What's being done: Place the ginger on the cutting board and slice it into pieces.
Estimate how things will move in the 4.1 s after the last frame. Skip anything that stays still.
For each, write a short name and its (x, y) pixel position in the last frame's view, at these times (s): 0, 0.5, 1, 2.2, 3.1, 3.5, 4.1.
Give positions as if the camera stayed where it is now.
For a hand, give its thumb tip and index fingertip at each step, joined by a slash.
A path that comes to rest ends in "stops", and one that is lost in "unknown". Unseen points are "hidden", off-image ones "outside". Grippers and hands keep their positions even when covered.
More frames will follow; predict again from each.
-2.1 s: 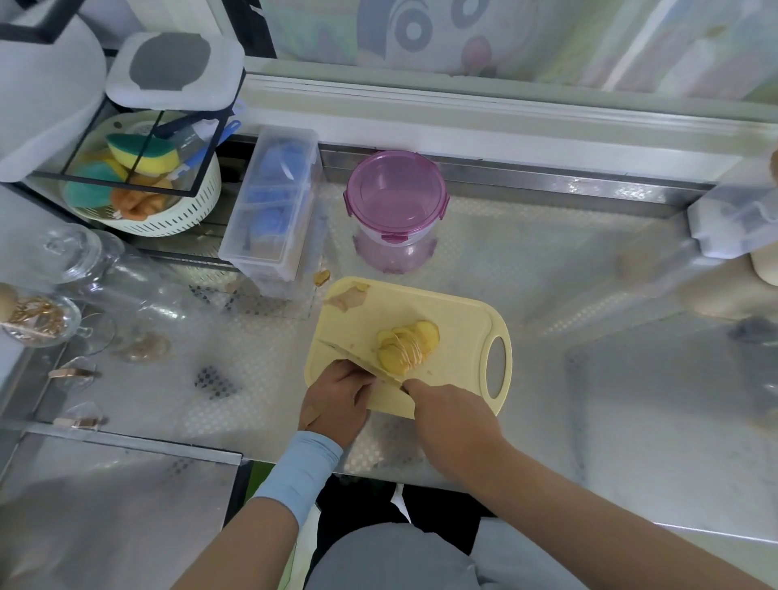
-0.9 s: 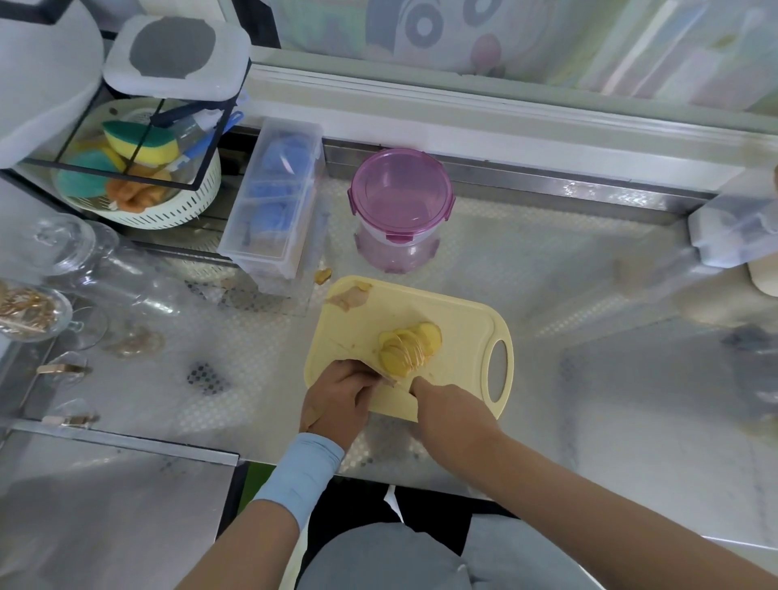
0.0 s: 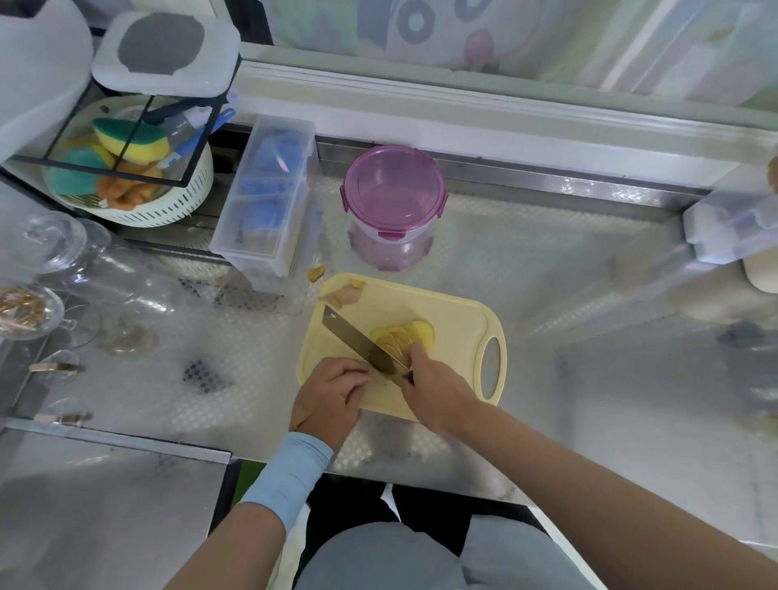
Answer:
kitchen knife: (368, 349) (377, 348) (360, 367) (365, 366) (367, 368) (366, 353) (372, 350)
right hand: (403, 374)/(408, 369) (420, 372)/(403, 364) (427, 415)/(398, 384) (433, 413)/(409, 396) (423, 407)/(408, 396) (402, 379)/(406, 373) (406, 372)/(392, 363)

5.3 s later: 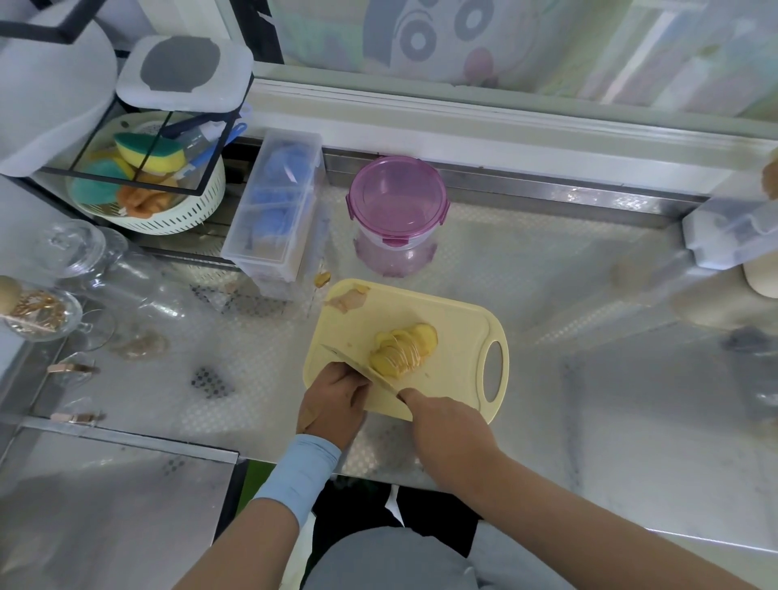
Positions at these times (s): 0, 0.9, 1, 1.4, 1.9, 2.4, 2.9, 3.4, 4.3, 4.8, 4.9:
kitchen knife: (366, 371) (367, 370) (367, 368) (367, 366) (369, 360) (358, 369) (364, 374) (367, 372) (360, 360) stops
right hand: (434, 423)/(405, 392) (427, 418)/(410, 402) (423, 412)/(406, 399) (408, 402)/(398, 393) (405, 384)/(392, 371) (423, 414)/(392, 381) (427, 424)/(400, 390) (421, 415)/(405, 395) (404, 401)/(397, 392) (401, 380)/(381, 369) (402, 381)/(389, 376)

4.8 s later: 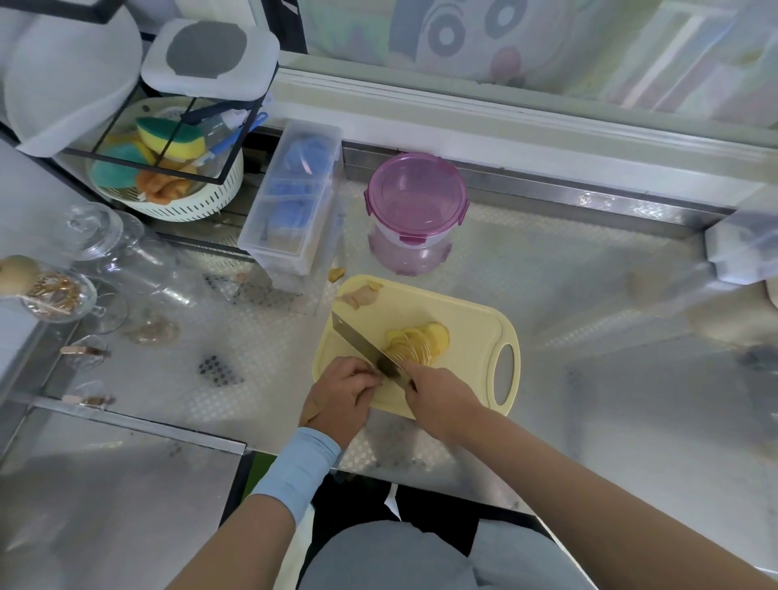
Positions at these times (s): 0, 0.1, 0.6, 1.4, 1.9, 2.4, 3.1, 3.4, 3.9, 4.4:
kitchen knife: (374, 355) (374, 353) (370, 369) (373, 371) (373, 368) (371, 361) (378, 358) (368, 371) stops
right hand: (412, 380)/(392, 367) (414, 381)/(400, 375) (433, 423)/(403, 383) (436, 421)/(408, 390) (434, 416)/(412, 398) (418, 399)/(405, 390) (418, 382)/(419, 399) (423, 399)/(394, 376) (427, 414)/(404, 390) (432, 417)/(408, 398)

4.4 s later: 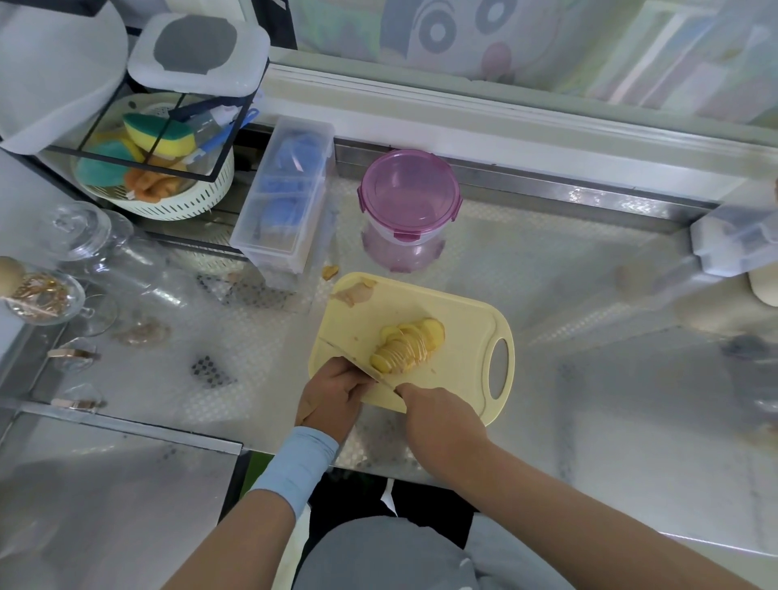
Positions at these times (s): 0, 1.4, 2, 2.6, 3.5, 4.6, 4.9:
right hand: (430, 412)/(405, 394) (410, 392)/(404, 381) (408, 383)/(386, 362) (423, 403)/(387, 366) (431, 415)/(399, 381) (415, 404)/(403, 389) (404, 397)/(395, 377)

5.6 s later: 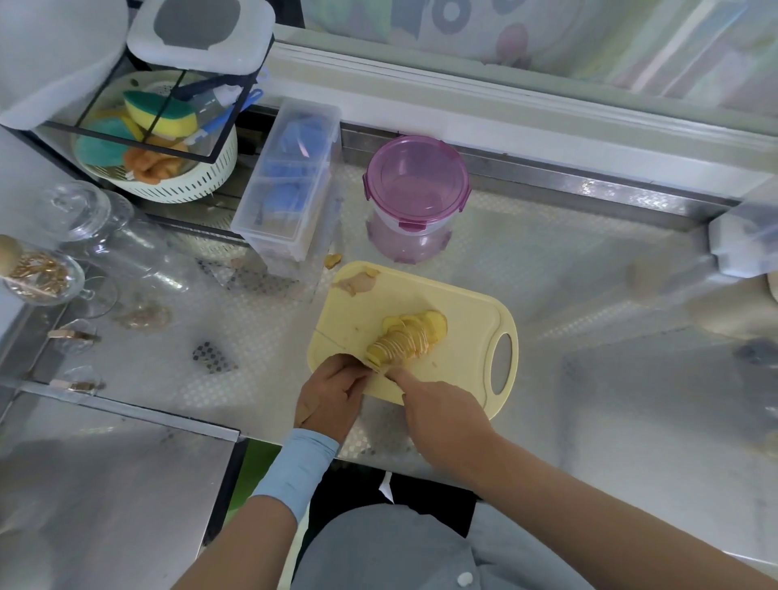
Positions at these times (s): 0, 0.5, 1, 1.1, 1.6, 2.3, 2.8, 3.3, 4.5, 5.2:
right hand: (421, 405)/(389, 365) (428, 407)/(398, 377) (423, 401)/(400, 379) (424, 401)/(403, 383) (405, 388)/(398, 381) (416, 389)/(388, 359) (427, 405)/(403, 381) (423, 399)/(397, 369) (412, 387)/(385, 360) (429, 413)/(400, 377)

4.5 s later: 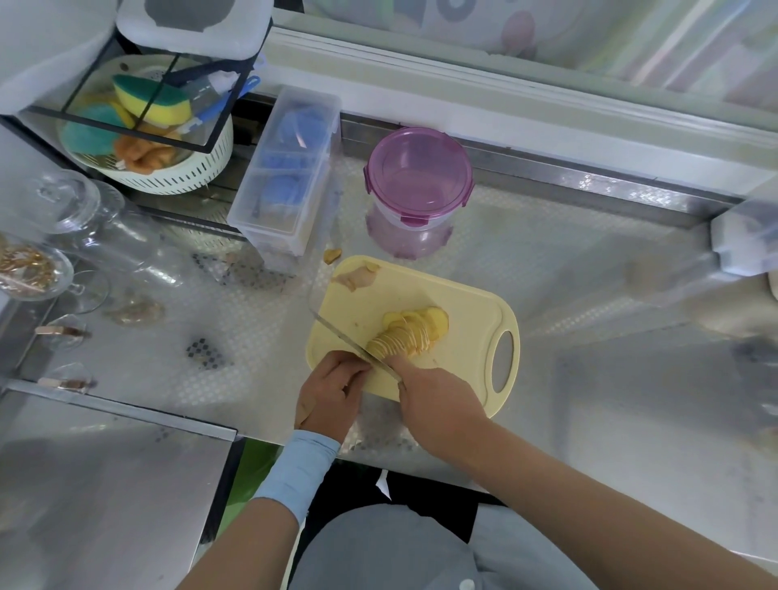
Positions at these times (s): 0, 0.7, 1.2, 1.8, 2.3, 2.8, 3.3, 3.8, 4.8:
right hand: (415, 386)/(387, 358) (432, 413)/(402, 376) (434, 409)/(409, 383) (411, 391)/(398, 380) (407, 382)/(380, 349) (416, 403)/(386, 359) (420, 406)/(394, 373) (425, 404)/(399, 375) (404, 383)/(380, 355)

